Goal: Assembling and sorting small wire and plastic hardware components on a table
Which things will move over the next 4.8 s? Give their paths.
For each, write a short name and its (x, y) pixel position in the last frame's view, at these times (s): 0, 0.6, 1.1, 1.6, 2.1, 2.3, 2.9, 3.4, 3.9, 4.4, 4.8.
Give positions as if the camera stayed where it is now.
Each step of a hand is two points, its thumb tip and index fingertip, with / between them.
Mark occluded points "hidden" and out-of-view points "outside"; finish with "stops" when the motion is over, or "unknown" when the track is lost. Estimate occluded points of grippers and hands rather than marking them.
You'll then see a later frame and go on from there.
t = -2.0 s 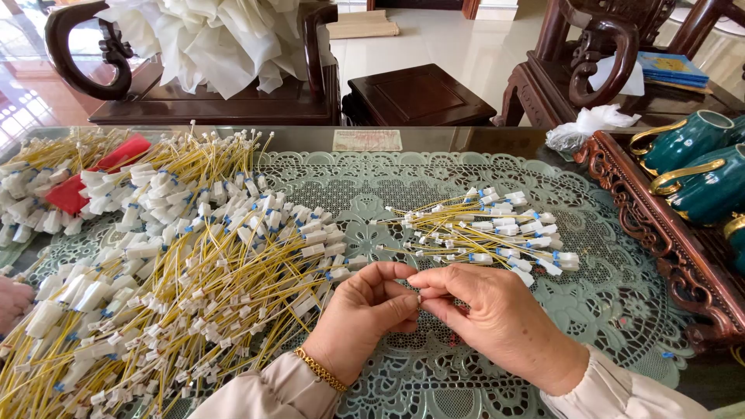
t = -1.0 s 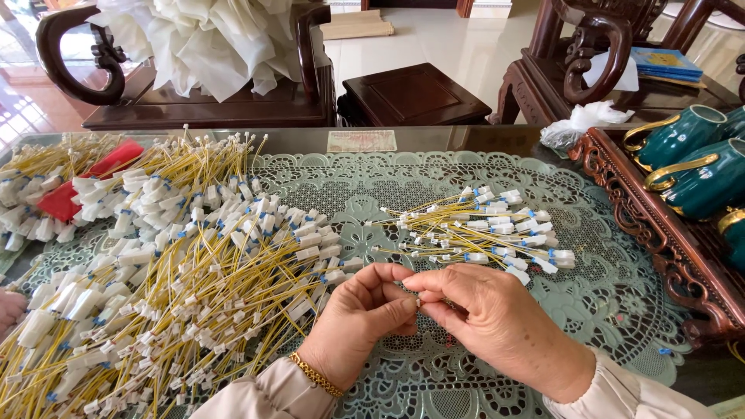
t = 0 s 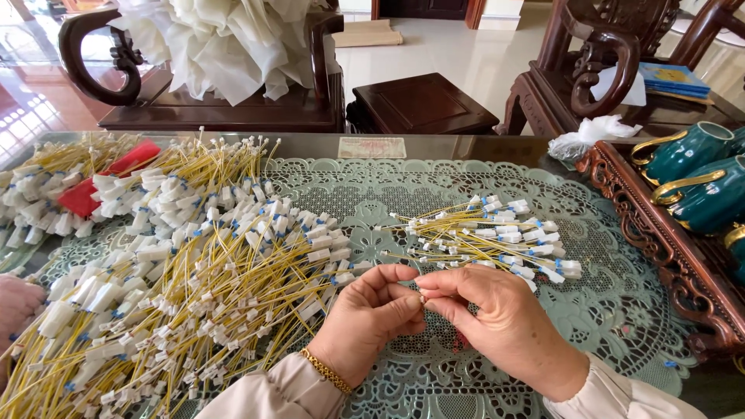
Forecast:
yellow wire with white connectors: (426, 298) (429, 294) (451, 295) (466, 296) (292, 246) (274, 271) hidden hidden hidden hidden hidden
yellow wire with white connectors: hidden hidden hidden hidden hidden hidden hidden hidden (471, 226) (439, 278) (448, 278)
left hand: (416, 300)/(414, 278) (411, 296)/(411, 274) (413, 297)/(413, 275) (431, 308)/(439, 288) (250, 261)/(255, 232) (202, 289)/(210, 277) (407, 290)/(411, 265) (399, 291)/(405, 267) (403, 292)/(409, 272) (421, 289)/(425, 279) (397, 275)/(398, 278)
right hand: (428, 304)/(422, 286) (434, 303)/(422, 269) (433, 302)/(421, 273) (442, 304)/(427, 251) (495, 255)/(491, 245) (486, 265)/(491, 262) (510, 255)/(497, 245) (491, 242)/(517, 269) (500, 222)/(503, 227) (445, 277)/(447, 292) (488, 315)/(482, 315)

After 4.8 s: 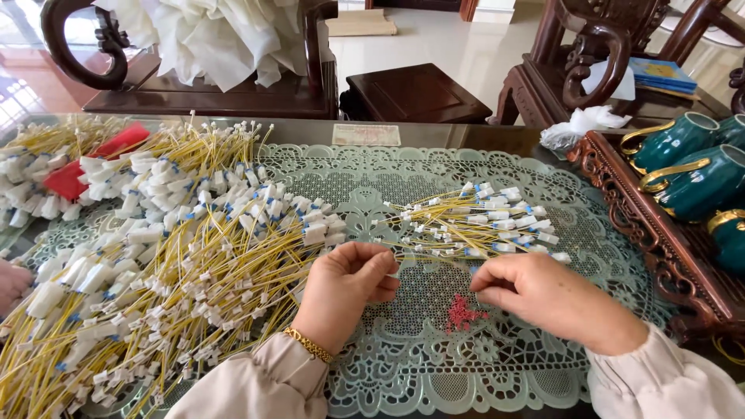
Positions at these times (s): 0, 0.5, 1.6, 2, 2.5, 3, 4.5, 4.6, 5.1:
yellow wire with white connectors: (440, 261) (440, 256) (430, 266) (421, 272) (426, 277) (420, 281) (426, 273) (410, 225) (280, 267)
tiny red plastic insert: hidden (464, 299) (435, 280) (419, 275) (418, 278) (417, 280) hidden hidden hidden
left hand: (390, 257)/(391, 261) (395, 263)/(392, 266) (409, 273)/(404, 270) (409, 276)/(409, 274) (415, 282)/(405, 277) (412, 280)/(408, 267) (418, 279)/(418, 248) (368, 247)/(360, 217) (186, 271)/(185, 245)
right hand: (478, 297)/(472, 297) (462, 300)/(465, 297) (436, 288)/(435, 285) (422, 280)/(423, 275) (420, 284)/(422, 275) (419, 288)/(422, 283) (437, 281)/(427, 271) (482, 241)/(473, 218) (473, 258)/(483, 251)

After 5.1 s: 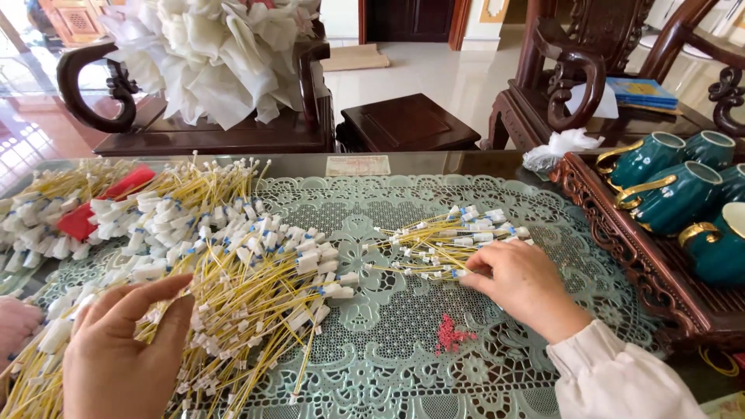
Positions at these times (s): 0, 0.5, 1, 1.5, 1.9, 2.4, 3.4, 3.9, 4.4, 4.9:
yellow wire with white connectors: hidden hidden (426, 228) (422, 267) (429, 281) (433, 287) (410, 280) (404, 286) (411, 293) (412, 299)
tiny red plastic insert: hidden hidden hidden hidden hidden hidden (416, 279) (403, 281) (410, 289) (419, 300)
left hand: (186, 304)/(185, 279) (392, 289)/(400, 274) (391, 300)/(402, 282) (387, 281)/(393, 270) (390, 286)/(393, 288) (392, 292)/(394, 288) (403, 295)/(408, 294) (403, 293)/(407, 299) (405, 303)/(409, 308) (395, 305)/(408, 299)
right hand: (461, 279)/(470, 273) (468, 236)/(465, 231) (453, 226)/(446, 220) (450, 267)/(446, 261) (453, 282)/(450, 278) (478, 336)/(480, 337) (418, 274)/(420, 297) (408, 280)/(408, 289) (415, 286)/(409, 290) (424, 307)/(418, 304)

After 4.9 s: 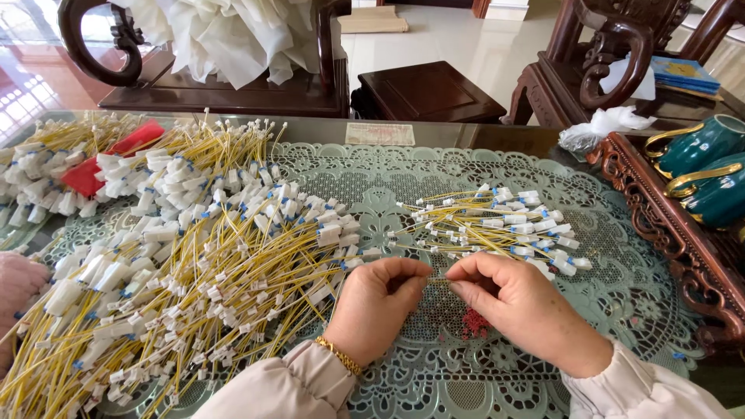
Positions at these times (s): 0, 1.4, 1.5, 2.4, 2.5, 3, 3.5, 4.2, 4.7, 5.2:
tiny red plastic insert: (448, 280) (436, 272) (433, 271) hidden hidden hidden hidden hidden hidden hidden
left hand: (420, 284)/(434, 278) (437, 282)/(441, 284) (437, 279)/(439, 287) (428, 277)/(437, 280) (430, 278)/(439, 281) (428, 271)/(431, 269) (423, 274)/(419, 257) (420, 271)/(418, 251) (422, 272)/(422, 250) (425, 275)/(427, 253)
right hand: (453, 287)/(446, 284) (442, 273)/(442, 279) (440, 275)/(438, 276) (434, 277)/(428, 273) (434, 277)/(430, 274) (437, 276)/(436, 269) (436, 280)/(437, 273) stops

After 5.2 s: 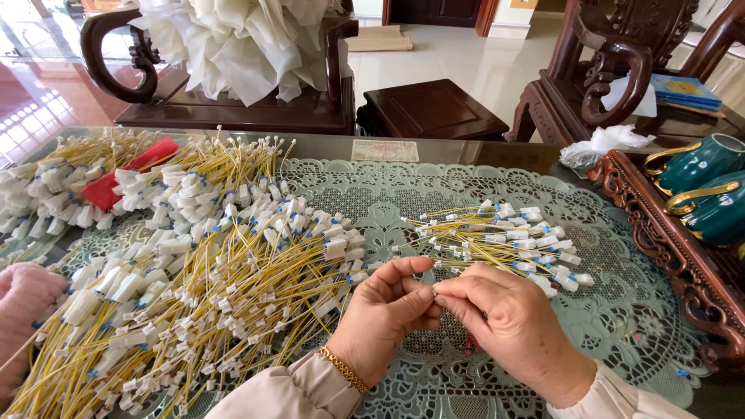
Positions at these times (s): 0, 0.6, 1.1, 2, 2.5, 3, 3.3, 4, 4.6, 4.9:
yellow wire with white connectors: (436, 292) (444, 295) (374, 218) hidden hidden hidden hidden hidden hidden hidden
yellow wire with white connectors: hidden hidden hidden hidden hidden (449, 220) (455, 217) (456, 271) (452, 276) (450, 276)
left hand: (429, 290)/(430, 268) (436, 295)/(439, 266) (332, 230)/(328, 201) (392, 273)/(402, 255) (403, 288)/(414, 270) (404, 290)/(415, 272) (406, 291)/(416, 270) (412, 283)/(418, 277) (408, 282)/(410, 282) (412, 284)/(410, 284)
right hand: (440, 299)/(438, 289) (449, 298)/(444, 300) (481, 259)/(474, 241) (496, 263)/(496, 261) (467, 210)/(457, 210) (473, 224)/(475, 228) (482, 222)/(479, 218) (493, 272)/(491, 270) (504, 320)/(502, 321) (484, 315)/(484, 315)

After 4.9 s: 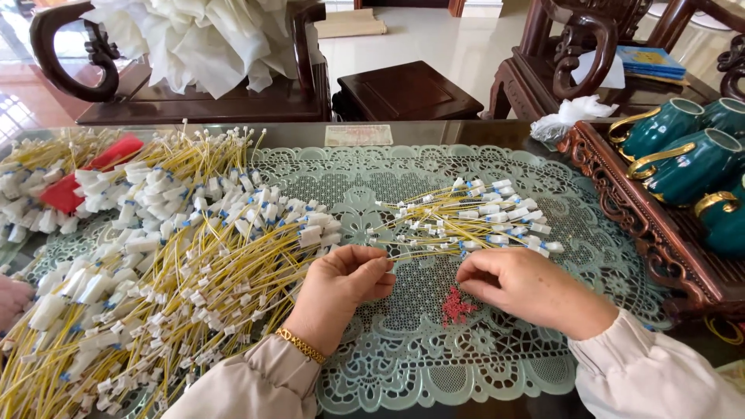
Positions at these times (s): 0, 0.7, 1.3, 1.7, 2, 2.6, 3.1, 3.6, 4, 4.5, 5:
yellow wire with white connectors: (426, 253) (428, 252) (433, 253) (433, 259) (431, 259) (403, 263) (397, 264) (398, 264) (400, 267) (398, 270) (406, 267)
tiny red plastic insert: hidden hidden hidden hidden (465, 277) (408, 263) (394, 266) (395, 266) (397, 268) hidden hidden
left hand: (389, 263)/(388, 264) (388, 263)/(388, 263) (391, 263)/(390, 266) (392, 270)/(391, 269) (395, 272)/(393, 271) (392, 267)/(390, 268) (391, 269)/(398, 268) (389, 263)/(400, 268) (392, 269)/(399, 275) stops
right hand: (462, 289)/(462, 289) (475, 302)/(479, 303) (482, 293)/(479, 289) (473, 298)/(474, 299) (475, 278)/(476, 287) (409, 268)/(407, 264) (396, 273)/(396, 266) (395, 272)/(400, 269) (396, 276)/(401, 270) (393, 282)/(397, 275) (406, 274)/(404, 276)

